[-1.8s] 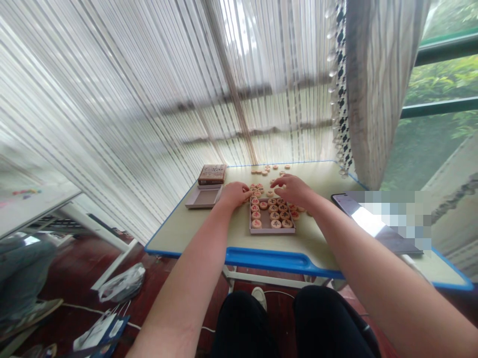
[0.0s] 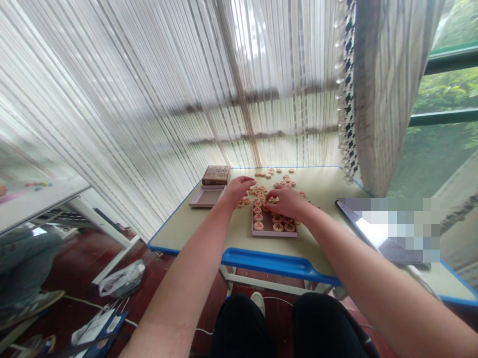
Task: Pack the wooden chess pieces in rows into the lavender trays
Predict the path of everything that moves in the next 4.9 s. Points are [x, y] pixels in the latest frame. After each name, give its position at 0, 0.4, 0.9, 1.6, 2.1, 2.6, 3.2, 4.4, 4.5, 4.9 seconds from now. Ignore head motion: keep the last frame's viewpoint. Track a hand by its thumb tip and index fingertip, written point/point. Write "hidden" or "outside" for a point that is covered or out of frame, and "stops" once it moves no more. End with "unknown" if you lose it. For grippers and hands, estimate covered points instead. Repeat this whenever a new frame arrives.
round wooden chess piece: hidden hidden hidden [293, 204] [293, 201] [291, 192] [266, 215] stops
left hand: [256, 182]/[254, 182] [256, 184]/[254, 184] [264, 204]/[267, 199] [270, 209]/[267, 204] [269, 203]/[265, 198] [267, 191]/[258, 192] [262, 184]/[255, 188] [257, 212]/[257, 209] stops
right hand: [265, 206]/[267, 202] [271, 198]/[271, 195] [296, 212]/[291, 209] [298, 214]/[292, 206] [299, 212]/[294, 207] [292, 200]/[291, 195] [269, 217]/[270, 214] [266, 214]/[267, 212] [266, 214]/[267, 212] [273, 197]/[268, 196]

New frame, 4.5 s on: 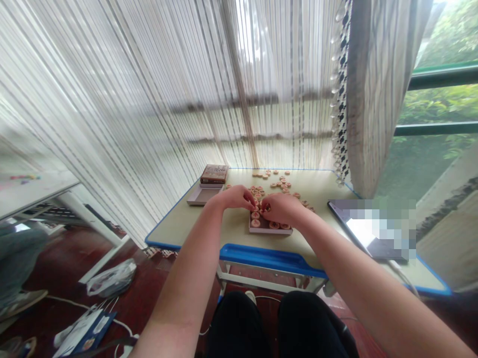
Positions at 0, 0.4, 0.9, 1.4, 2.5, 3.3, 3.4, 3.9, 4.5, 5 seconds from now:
round wooden chess piece: hidden hidden hidden hidden hidden hidden hidden [288, 193] [290, 192] [263, 207]
left hand: [255, 210]/[255, 208] [255, 210]/[257, 208] [249, 191]/[248, 185] [250, 194]/[249, 192] [251, 193]/[249, 193] [252, 188]/[248, 195] stops
right hand: [263, 212]/[264, 210] [270, 196]/[266, 195] [290, 190]/[292, 187] [292, 192]/[290, 190] [287, 195]/[291, 196] [287, 196]/[291, 195] [287, 193]/[291, 193] [289, 199]/[288, 196] [285, 194]/[289, 194] [262, 211]/[260, 207]

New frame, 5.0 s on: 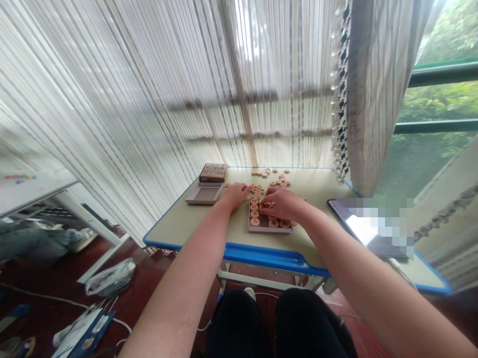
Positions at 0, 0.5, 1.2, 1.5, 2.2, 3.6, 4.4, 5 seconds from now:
round wooden chess piece: hidden hidden hidden [278, 183] [272, 190] [267, 218] [263, 221] [263, 225]
left hand: [252, 187]/[248, 192] [239, 190]/[243, 187] [254, 190]/[257, 187] [253, 190]/[253, 190] [255, 184]/[252, 176] [249, 186]/[247, 185] [248, 186]/[247, 186] [249, 189]/[246, 189]
right hand: [262, 209]/[260, 206] [268, 193]/[268, 193] [282, 180]/[280, 181] [282, 180]/[279, 181] [273, 189]/[270, 187] [269, 222]/[272, 220] [268, 221]/[267, 223] [275, 197]/[274, 200]

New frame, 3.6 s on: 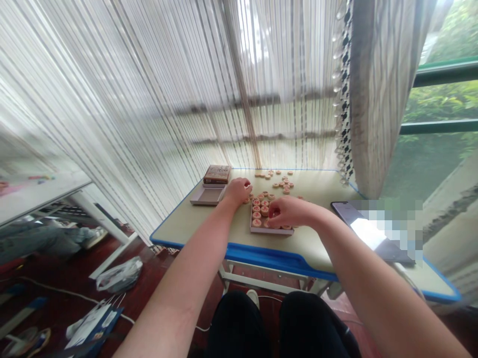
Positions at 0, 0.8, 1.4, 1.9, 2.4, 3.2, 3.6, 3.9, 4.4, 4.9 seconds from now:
round wooden chess piece: hidden hidden hidden hidden hidden hidden hidden [293, 192] [291, 190] [265, 214]
right hand: [271, 223]/[274, 221] [269, 222]/[269, 224] [277, 198]/[276, 201] [301, 200]/[299, 195] [295, 197]/[293, 191] [292, 199]/[289, 196] [292, 197]/[290, 195] [291, 197]/[291, 192] [288, 194]/[290, 193] [267, 216]/[263, 213]

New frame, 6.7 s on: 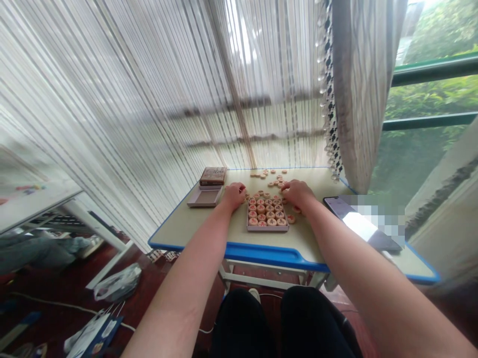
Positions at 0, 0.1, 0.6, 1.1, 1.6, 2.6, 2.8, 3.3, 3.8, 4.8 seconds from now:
round wooden chess piece: [283, 192] [283, 193] [269, 194] [261, 213] stops
right hand: [284, 191]/[282, 191] [283, 192]/[283, 192] [271, 197]/[269, 192] [261, 217]/[259, 212] [261, 218]/[261, 214] [278, 201]/[275, 200] [278, 201]/[274, 200] [283, 192]/[277, 191] [284, 194]/[275, 194] [286, 192]/[285, 189]

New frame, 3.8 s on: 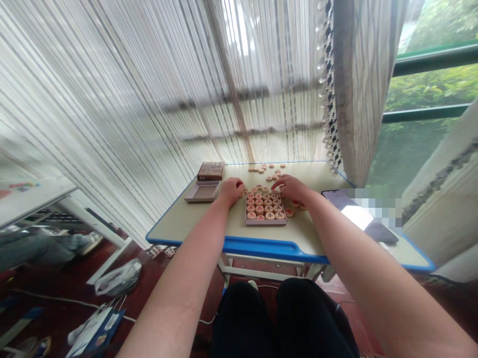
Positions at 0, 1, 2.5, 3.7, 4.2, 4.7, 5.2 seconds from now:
round wooden chess piece: hidden hidden [281, 181] [262, 210] [260, 216] stops
left hand: [242, 186]/[242, 186] [241, 187]/[243, 187] [241, 184]/[241, 184] [241, 185]/[242, 185] [242, 184]/[241, 184] [239, 183]/[239, 180] [225, 164]/[228, 159]
right hand: [283, 188]/[273, 188] [285, 186]/[284, 183] [281, 184]/[279, 178] [264, 210]/[260, 209] [266, 196]/[263, 194] [271, 187]/[268, 182] [264, 187]/[264, 182]

